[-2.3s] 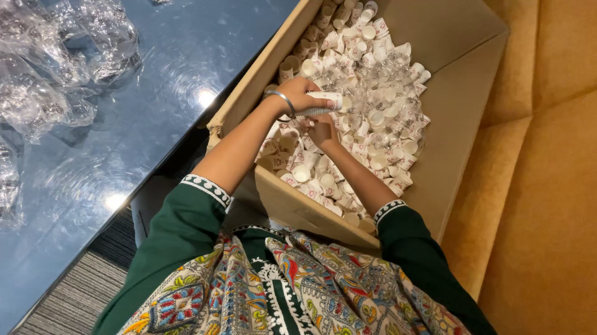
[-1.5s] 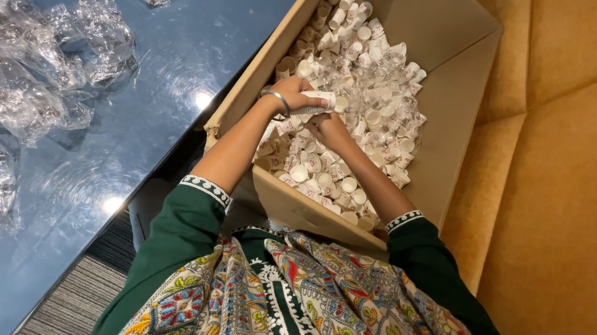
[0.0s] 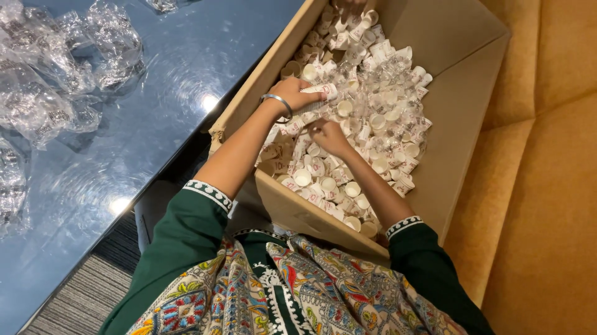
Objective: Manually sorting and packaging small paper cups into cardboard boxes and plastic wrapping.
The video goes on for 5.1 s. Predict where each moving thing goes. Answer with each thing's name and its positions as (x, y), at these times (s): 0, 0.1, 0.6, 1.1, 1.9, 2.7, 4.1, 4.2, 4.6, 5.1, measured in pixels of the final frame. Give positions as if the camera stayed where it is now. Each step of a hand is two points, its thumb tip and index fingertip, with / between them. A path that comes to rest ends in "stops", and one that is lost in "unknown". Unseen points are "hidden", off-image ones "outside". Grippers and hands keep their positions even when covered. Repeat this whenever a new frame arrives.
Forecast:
left hand: (326, 98)/(308, 100) (325, 100)/(308, 100) (324, 105)/(309, 104) (321, 108)/(307, 105) (321, 113)/(304, 99) (322, 108)/(309, 102) (323, 101)/(307, 93) (323, 104)/(306, 96) (322, 106)/(309, 99) (321, 110)/(308, 101)
right hand: (318, 128)/(310, 121) (311, 138)/(308, 132) (315, 137)/(315, 131) (321, 123)/(319, 121) (341, 87)/(328, 72) (310, 138)/(311, 134) (317, 153)/(312, 150) (311, 151)/(310, 146) (317, 138)/(317, 134) (326, 117)/(330, 112)

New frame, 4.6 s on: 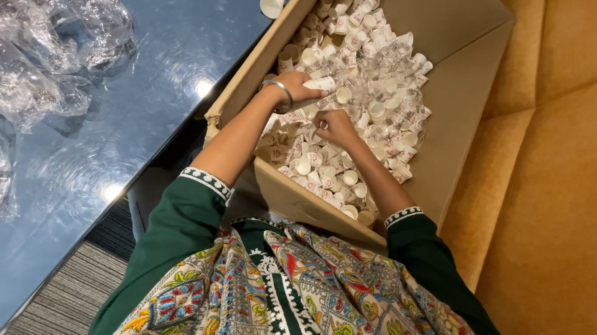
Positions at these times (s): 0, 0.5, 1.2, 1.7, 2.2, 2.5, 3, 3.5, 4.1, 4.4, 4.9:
stack of white paper cups: (314, 88) (314, 93) (315, 82) (313, 84) (315, 88) (315, 87) (316, 89) (315, 92) (313, 95) (311, 105) (312, 109)
left hand: (325, 97)/(311, 89) (324, 102)/(310, 91) (325, 88)/(312, 77) (323, 92)/(308, 83) (324, 95)/(309, 86) (325, 96)/(310, 86) (324, 98)/(310, 87) (324, 98)/(310, 91) (323, 102)/(309, 95) (321, 112)/(294, 108) (322, 116)/(297, 109)
right hand: (319, 130)/(318, 126) (328, 109)/(332, 104) (349, 92)/(350, 79) (299, 137)/(297, 119) (302, 133)/(304, 129) (315, 134)/(318, 134) (316, 122)/(326, 119) (326, 119)/(332, 111) (347, 75)/(324, 63) (325, 126)/(326, 117) (326, 119)/(328, 112)

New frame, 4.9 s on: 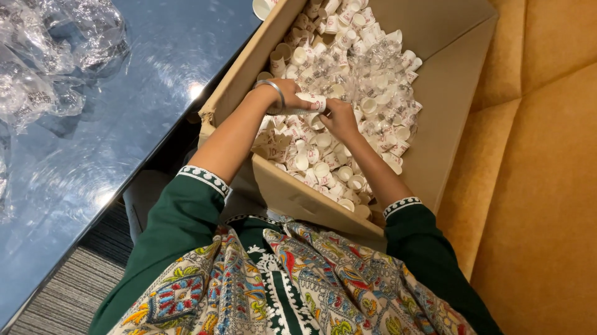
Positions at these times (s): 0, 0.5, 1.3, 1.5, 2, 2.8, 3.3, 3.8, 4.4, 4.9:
stack of white paper cups: (305, 104) (308, 105) (310, 97) (309, 93) (310, 100) (310, 83) (313, 82) (307, 73) (304, 88) (302, 95)
clear printed plastic sleeve: (101, 39) (101, 39) (101, 39) (101, 39) (101, 39) (101, 39) (101, 39) (101, 39) (101, 39) (129, 15)
left hand: (316, 112)/(290, 105) (317, 112)/(296, 108) (318, 103)/(299, 94) (320, 97)/(300, 91) (318, 105)/(304, 99) (320, 80)/(305, 83) (323, 71)/(317, 79) (308, 49)/(313, 61) (280, 60)/(270, 67) (138, 30)/(107, 19)
right hand: (320, 114)/(322, 107) (321, 112)/(322, 100) (333, 92)/(335, 96) (336, 91)/(334, 84) (308, 123)/(313, 115) (330, 91)/(337, 81) (333, 87)/(341, 71) (318, 84)/(346, 44) (302, 115)/(299, 69) (296, 119)/(293, 82)

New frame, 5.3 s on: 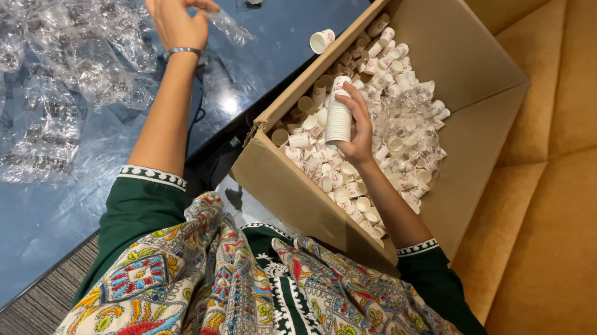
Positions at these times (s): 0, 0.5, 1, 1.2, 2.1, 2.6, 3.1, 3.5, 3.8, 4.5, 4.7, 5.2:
stack of white paper cups: (340, 112) (310, 135) (315, 151) (316, 148) (314, 133) (325, 121) (314, 118) (328, 110) (316, 118) (320, 112) (299, 103) (308, 111)
clear printed plastic sleeve: (224, 25) (259, 48) (282, 70) (281, 67) (296, 68) (329, 74) (316, 92) (335, 93) (322, 106) (326, 107) (306, 99) (315, 107)
left hand: (201, 10)/(211, 7) (236, 40)/(260, 45) (275, 62)/(278, 65) (279, 65)/(280, 66) (307, 97)/(268, 69) (333, 132)/(323, 96) (317, 78)/(316, 74) (336, 111)/(328, 98) (320, 85)/(321, 84) (326, 105)/(334, 110) (295, 87)/(312, 96) (305, 93)/(320, 102)
right hand: (335, 135)/(335, 100) (301, 162)/(305, 127) (313, 179)/(306, 148) (313, 176)/(306, 143) (304, 160)/(313, 129) (321, 142)/(363, 114) (310, 143)/(326, 128) (333, 131)/(347, 125) (319, 137)/(338, 128) (330, 129)/(353, 125) (330, 137)/(339, 120) (329, 130)/(330, 131)

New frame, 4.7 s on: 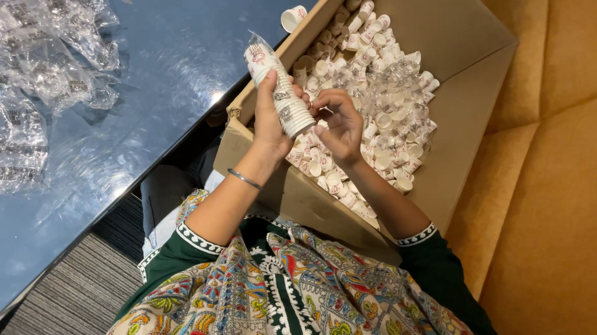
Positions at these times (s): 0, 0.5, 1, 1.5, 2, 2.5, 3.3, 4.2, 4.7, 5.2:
stack of white paper cups: (279, 90) (290, 98) (288, 97) (308, 89) (301, 82) (301, 83) (300, 91) (311, 109) stops
clear printed plastic sleeve: (278, 87) (290, 94) (288, 94) (309, 87) (302, 82) (302, 84) (300, 100) (306, 107) (305, 114) (304, 107)
left hand: (273, 73)/(292, 81) (284, 79)/(301, 87) (280, 78)/(293, 84) (320, 134)/(296, 56) (303, 105)/(310, 78) (295, 100)/(303, 78) (295, 107)/(302, 83) (292, 103)/(305, 99) (303, 114)/(304, 96) (285, 109)/(284, 90)
right hand: (314, 123)/(322, 105) (312, 116)/(314, 117) (311, 117)/(308, 109) (328, 103)/(328, 102) (319, 111)/(318, 110) (316, 120)/(314, 121) (303, 137)/(305, 132) (311, 125)/(318, 93) stops

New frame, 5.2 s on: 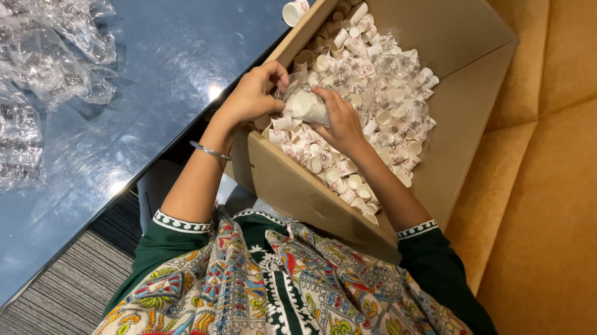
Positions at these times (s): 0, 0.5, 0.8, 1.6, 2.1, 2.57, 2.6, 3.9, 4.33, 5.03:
stack of white paper cups: (309, 108) (314, 103) (312, 101) (315, 116) (310, 114) (293, 117) (291, 117) (66, 129) outside outside
clear printed plastic sleeve: (303, 104) (309, 97) (308, 95) (313, 114) (308, 108) (293, 117) (291, 117) (66, 129) outside outside
left hand: (284, 106)/(283, 87) (309, 115)/(300, 97) (299, 98)/(292, 94) (310, 120)/(301, 126) (308, 108)/(303, 89) (265, 118)/(279, 103) (263, 119)/(278, 104) (59, 157)/outside outside unknown
right hand: (306, 124)/(315, 90) (308, 117)/(320, 84) (307, 119)/(321, 87) (307, 129)/(316, 100) (297, 130)/(315, 91) (287, 132)/(301, 96) (284, 132)/(298, 96) (89, 146)/(37, 85) (4, 180)/outside (70, 22)/outside

